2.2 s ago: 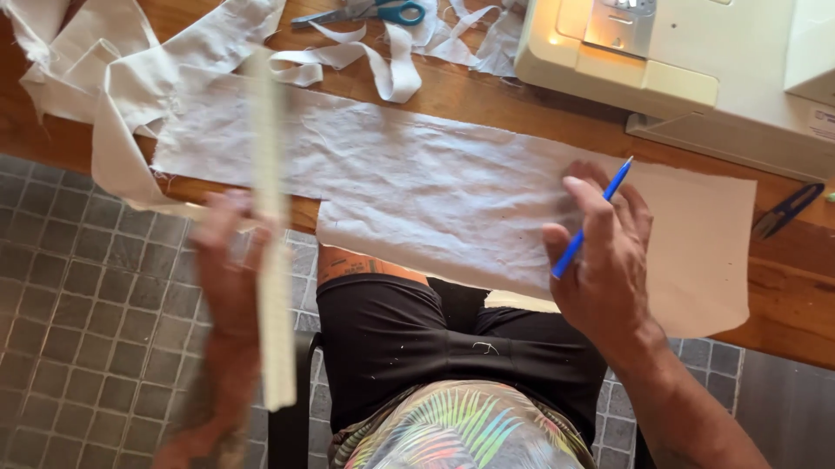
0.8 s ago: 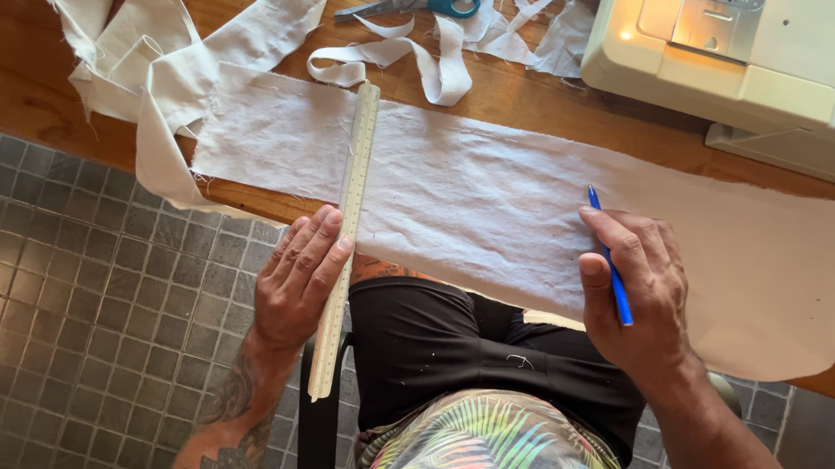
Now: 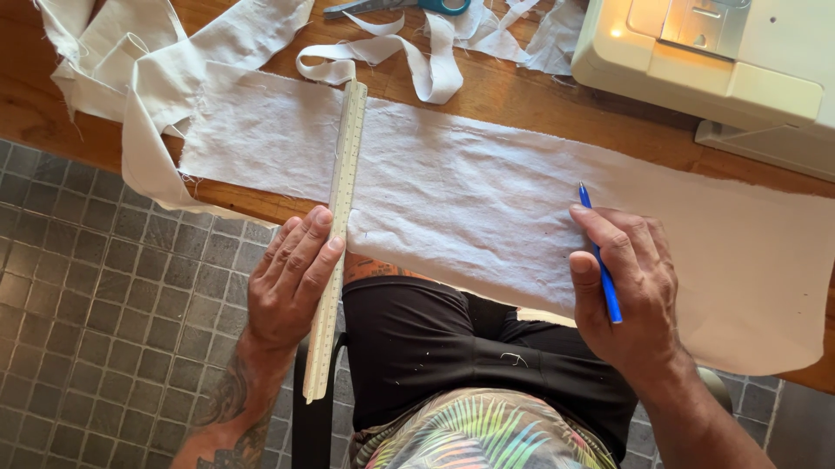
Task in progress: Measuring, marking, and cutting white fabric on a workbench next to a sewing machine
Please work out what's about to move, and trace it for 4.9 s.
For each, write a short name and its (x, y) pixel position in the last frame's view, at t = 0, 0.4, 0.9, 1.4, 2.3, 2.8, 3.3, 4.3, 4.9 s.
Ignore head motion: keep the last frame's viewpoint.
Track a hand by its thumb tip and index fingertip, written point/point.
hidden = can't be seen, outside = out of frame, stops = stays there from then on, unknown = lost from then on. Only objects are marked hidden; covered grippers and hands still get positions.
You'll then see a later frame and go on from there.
white triangular scale ruler: (335, 241) (339, 238) (338, 237) (337, 234) (337, 233) (335, 228) (328, 244) (463, 228) (473, 228)
blue pen: (600, 253) (600, 252) (602, 253) (601, 253) (426, 218) (410, 220) (464, 345) (646, 268) (683, 268)
left hand: (329, 259)/(340, 242) (333, 255)/(344, 238) (331, 256)/(342, 238) (330, 254)/(341, 234) (329, 255)/(343, 230) (332, 252)/(344, 226) (379, 270)/(400, 253) (348, 223)/(335, 208) (349, 225)/(333, 214)
right hand: (580, 260)/(576, 213) (581, 260)/(577, 213) (584, 260)/(578, 214) (583, 259)/(577, 213) (398, 221)/(394, 213) (388, 221)/(380, 209) (422, 351)/(424, 320) (597, 263)/(598, 252) (632, 262)/(637, 250)

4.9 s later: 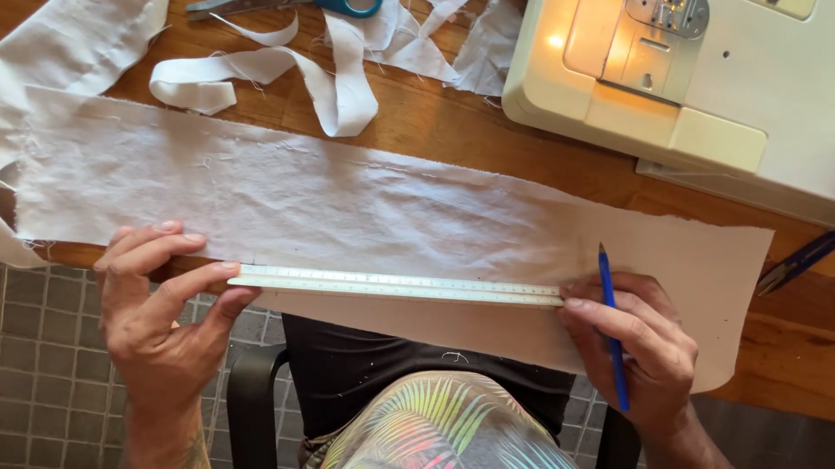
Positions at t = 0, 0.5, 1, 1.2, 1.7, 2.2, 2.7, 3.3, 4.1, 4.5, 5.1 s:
white triangular scale ruler: (397, 285) (393, 328) (402, 306) (401, 301) (397, 301) (398, 299) (394, 295) (408, 301) (402, 290) (396, 291) (406, 296)
blue pen: (613, 327) (612, 422) (611, 377) (608, 369) (600, 363) (601, 361) (606, 360) (664, 354) (360, 294) (312, 288) (542, 311)
left hand: (252, 287)/(233, 273) (241, 293)/(229, 270) (242, 282)/(229, 268) (240, 285)/(228, 270) (239, 287)/(226, 271) (238, 284)/(226, 268) (238, 278)/(224, 265) (293, 348)/(255, 303) (458, 373)/(441, 315) (455, 368)/(433, 321) (457, 363)/(450, 318)
right hand: (565, 314)/(569, 305) (573, 419)/(560, 399) (575, 351)/(570, 349) (574, 344)/(570, 341) (564, 337)/(561, 337) (562, 332)/(562, 334) (570, 337)/(568, 333) (659, 351)/(640, 295) (379, 317)/(363, 294) (333, 310)/(304, 284) (567, 331)/(536, 303)

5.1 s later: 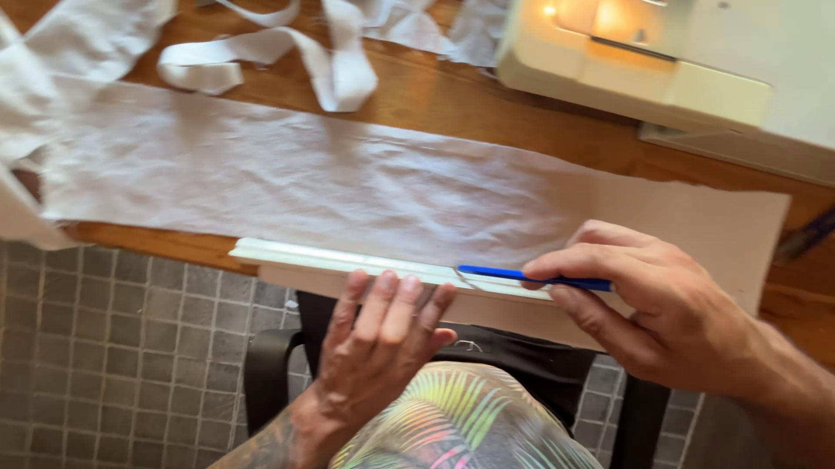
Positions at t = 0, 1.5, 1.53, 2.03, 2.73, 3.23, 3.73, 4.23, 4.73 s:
white triangular scale ruler: (404, 272) (647, 307) (647, 306) (633, 302) (600, 282) (630, 284) (624, 298) (635, 305) (635, 305)
blue pen: (535, 276) outside outside outside hidden hidden outside outside outside
left hand: (457, 339)/(448, 292) (586, 356)/(574, 310) (585, 355)/(574, 309) (578, 351)/(568, 309) (348, 267)/(301, 207) (310, 244)/(248, 183) (311, 249)/(217, 194) (513, 298)/(508, 285) (508, 292)/(503, 281)
right hand: (560, 295)/(529, 269) (807, 339)/outside (807, 338)/outside (783, 327)/outside (738, 309)/(746, 301) (717, 335)/(760, 302) (744, 330)/(782, 328) (756, 330)/(774, 321) (757, 332)/(766, 322)

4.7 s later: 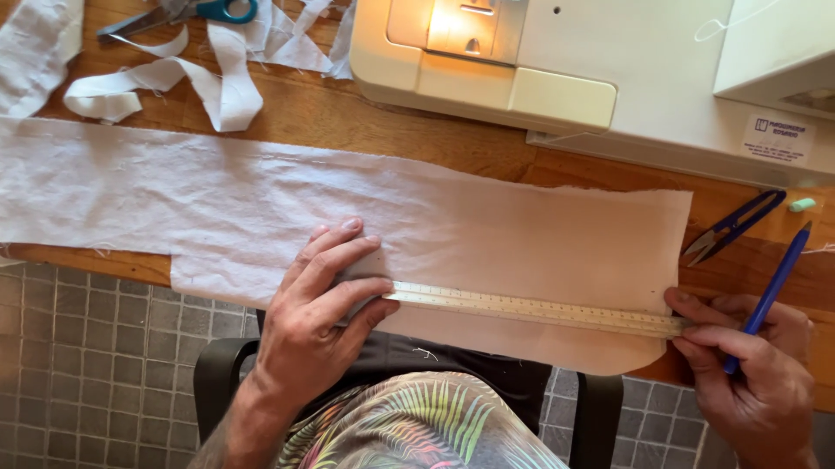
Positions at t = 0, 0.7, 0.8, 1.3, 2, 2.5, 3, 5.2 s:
white triangular scale ruler: (538, 310) (537, 310) (547, 309) (563, 300) (541, 305) (544, 304) (557, 305) hidden
blue pen: (768, 297) (783, 297) (822, 311) (739, 327) (468, 292) (551, 301) (704, 326) hidden
long folded white fabric strip: (23, 65) hidden hidden hidden hidden hidden hidden outside
left hand: (395, 298)/(390, 287) (396, 298)/(390, 285) (398, 297)/(392, 283) (402, 295)/(397, 284) (394, 296)/(391, 285) (398, 296)/(391, 283) (396, 291)/(391, 283) outside/(17, 176)
right hand: (676, 337)/(686, 327) (716, 349)/(709, 327) (765, 368)/(754, 331) (772, 384)/(751, 335) (484, 309)/(464, 289) (564, 312)/(546, 300) (716, 330)/(685, 322) (510, 251)/(509, 230)

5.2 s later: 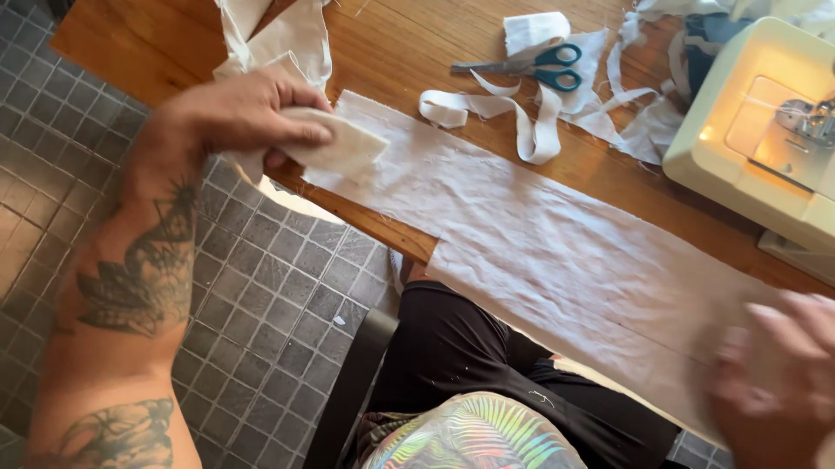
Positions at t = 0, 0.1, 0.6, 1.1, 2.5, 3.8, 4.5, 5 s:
long folded white fabric strip: (267, 163) (265, 164) (346, 203) (441, 222) (399, 188) (331, 6) outside outside
left hand: (323, 140)/(334, 137) (328, 155)/(331, 155) (373, 201)/(374, 200) (430, 260)/(447, 234) (413, 191)/(402, 182) outside (376, 122)/(385, 87) (439, 104)/(452, 77)
right hand: (745, 325)/(760, 308) (655, 295)/(657, 287) (435, 264)/(456, 175) (485, 232)/(493, 228) (517, 244)/(528, 255) (587, 112)/(593, 122) (769, 268)/(776, 245) (828, 350)/outside

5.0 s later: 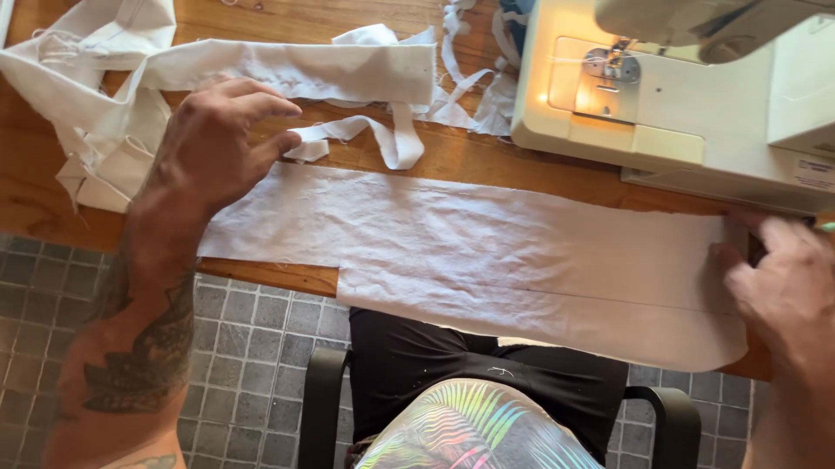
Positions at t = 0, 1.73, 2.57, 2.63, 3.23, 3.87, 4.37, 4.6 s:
white triangular scale ruler: hidden outside (596, 269) (600, 267) (600, 265) (591, 263) stops
long folded white fabric strip: (183, 65) (59, 189) (298, 306) (304, 302) (311, 293) stops
left hand: (299, 139)/(300, 111) (206, 136)/(148, 208) (470, 303)/(478, 265) (471, 304)/(478, 264) (476, 299)/(480, 253) stops
right hand: (717, 245)/(742, 219) (823, 278)/outside (584, 275)/(566, 265) (585, 274)/(566, 264) (585, 269)/(564, 258) (580, 270)/(555, 257) stops

